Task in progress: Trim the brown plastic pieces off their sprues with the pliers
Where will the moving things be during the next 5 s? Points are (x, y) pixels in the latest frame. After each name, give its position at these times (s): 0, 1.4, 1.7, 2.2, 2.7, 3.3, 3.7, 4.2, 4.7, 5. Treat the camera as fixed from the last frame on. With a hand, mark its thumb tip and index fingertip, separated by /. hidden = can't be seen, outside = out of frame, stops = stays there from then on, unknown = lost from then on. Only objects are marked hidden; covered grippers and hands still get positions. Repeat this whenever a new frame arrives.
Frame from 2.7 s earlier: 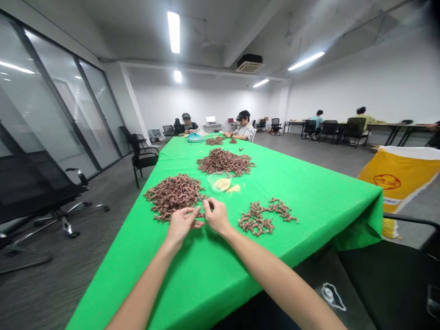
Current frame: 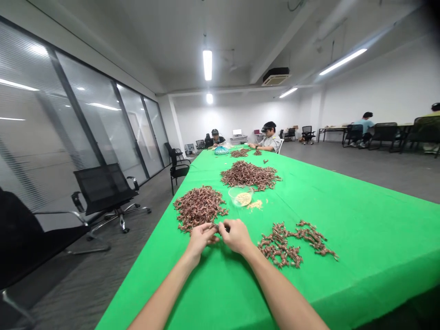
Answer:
small black-handled pliers: (224, 227) (225, 227) (226, 226) (230, 223) (235, 220) (235, 219) (226, 231) (231, 232) stops
brown plastic sprue piece: (216, 229) (217, 229) (217, 228) (217, 228) (217, 232) (212, 237) (215, 236) (220, 231) stops
right hand: (220, 225)/(224, 235) (221, 224)/(225, 233) (222, 223)/(227, 232) (225, 219)/(228, 229) (233, 214)/(232, 225) (238, 214)/(234, 222) (223, 230)/(227, 234) stops

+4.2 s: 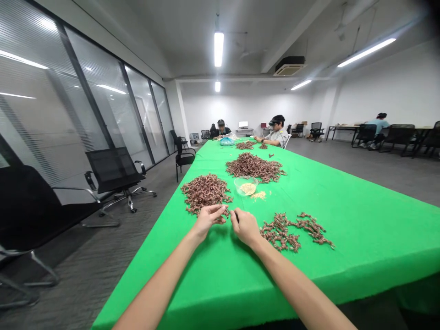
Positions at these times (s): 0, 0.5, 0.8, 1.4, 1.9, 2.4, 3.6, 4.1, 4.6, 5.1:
small black-handled pliers: (234, 215) (235, 214) (235, 214) (234, 215) (236, 213) (236, 212) (235, 213) (240, 211) (243, 211) (238, 213)
brown plastic sprue piece: (225, 214) (226, 212) (225, 212) (226, 213) (225, 211) (226, 210) (227, 211) (225, 207) stops
right hand: (231, 213)/(234, 219) (231, 212)/(233, 217) (230, 213)/(233, 217) (231, 213)/(235, 218) (233, 211)/(235, 215) (233, 211)/(236, 211) (231, 212)/(238, 215) (237, 208)/(239, 209) (239, 208)/(239, 209) (235, 211)/(236, 212)

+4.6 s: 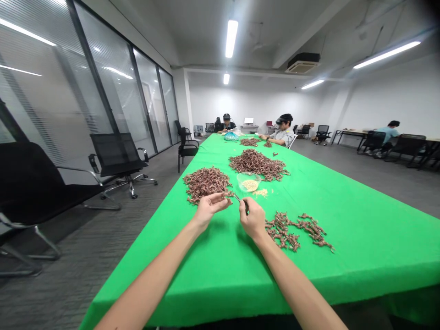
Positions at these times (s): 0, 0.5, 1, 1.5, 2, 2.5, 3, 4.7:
small black-handled pliers: (245, 205) (241, 207) (240, 209) (238, 210) (239, 209) (243, 207) (241, 208) (236, 210)
left hand: (227, 202)/(227, 195) (231, 205)/(227, 200) (234, 207)/(227, 204) (233, 207)/(227, 204) (233, 206)/(228, 203) (233, 205)/(228, 198) (233, 206)/(229, 200) (208, 168)/(200, 167)
right hand: (242, 202)/(241, 204) (238, 205)/(238, 206) (238, 207)/(237, 214) (236, 207)/(236, 215) (236, 206)/(237, 214) (240, 204)/(238, 211) (238, 205)/(237, 213) (234, 208)/(235, 213)

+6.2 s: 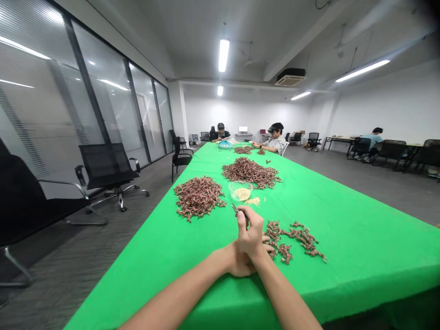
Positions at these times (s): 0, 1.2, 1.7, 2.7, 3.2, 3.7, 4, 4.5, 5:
small black-handled pliers: (242, 216) (246, 215) (250, 211) (264, 197) (263, 199) (260, 198) stops
bunch of brown plastic sprues: (268, 245) (240, 251) (240, 252) (241, 247) stops
left hand: (259, 269)/(276, 258) (246, 248)/(244, 245) (246, 245)/(245, 242) (247, 230)/(244, 234) (244, 222)/(237, 233) (244, 223)/(233, 236) (247, 227)/(242, 233) (252, 241)/(251, 237) (251, 233)/(248, 225)
right hand: (241, 214)/(235, 213) (244, 211)/(238, 212) (251, 210)/(244, 210) (274, 194)/(261, 194) (272, 195)/(259, 195) (269, 196)/(256, 196) stops

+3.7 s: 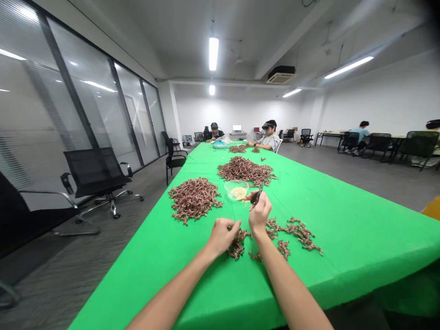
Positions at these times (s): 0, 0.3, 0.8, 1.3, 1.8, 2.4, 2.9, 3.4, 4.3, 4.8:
small black-handled pliers: (256, 197) (256, 197) (254, 197) (255, 198) (256, 197) (255, 197) (252, 198) (239, 200) (256, 241) (246, 207)
left hand: (241, 223)/(231, 237) (245, 227)/(240, 234) (251, 240)/(249, 236) (249, 233)/(246, 225) (246, 230)/(241, 216) (243, 233)/(239, 219) (242, 232)/(239, 226) (239, 232)/(240, 228) (238, 232)/(242, 230) (239, 236)/(240, 228)
right hand: (265, 194)/(252, 195) (264, 194)/(252, 195) (265, 193)/(251, 198) (265, 193)/(252, 197) (264, 193)/(252, 197) (263, 192)/(252, 197) (259, 193)/(248, 200) (244, 195)/(236, 205) (256, 250)/(246, 231) (249, 202)/(242, 206)

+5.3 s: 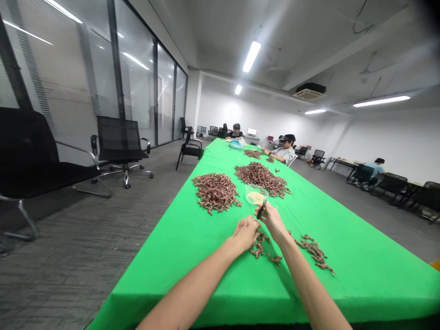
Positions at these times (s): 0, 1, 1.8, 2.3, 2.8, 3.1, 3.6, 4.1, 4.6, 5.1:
small black-handled pliers: (261, 210) (271, 211) (263, 214) (267, 212) stops
brown plastic sprue piece: hidden (249, 212) (253, 215) (255, 215) (256, 216) (255, 217) stops
left hand: (259, 235)/(262, 232) (257, 219)/(249, 206) (255, 221)/(258, 214) (261, 220)/(260, 215) (264, 222)/(261, 213) (266, 225)/(259, 215) (264, 226)/(258, 217) stops
right hand: (266, 201)/(260, 206) (268, 205)/(264, 216) (255, 217)/(259, 218) (258, 213)/(260, 215) (261, 214)/(261, 214) (261, 216)/(262, 217) stops

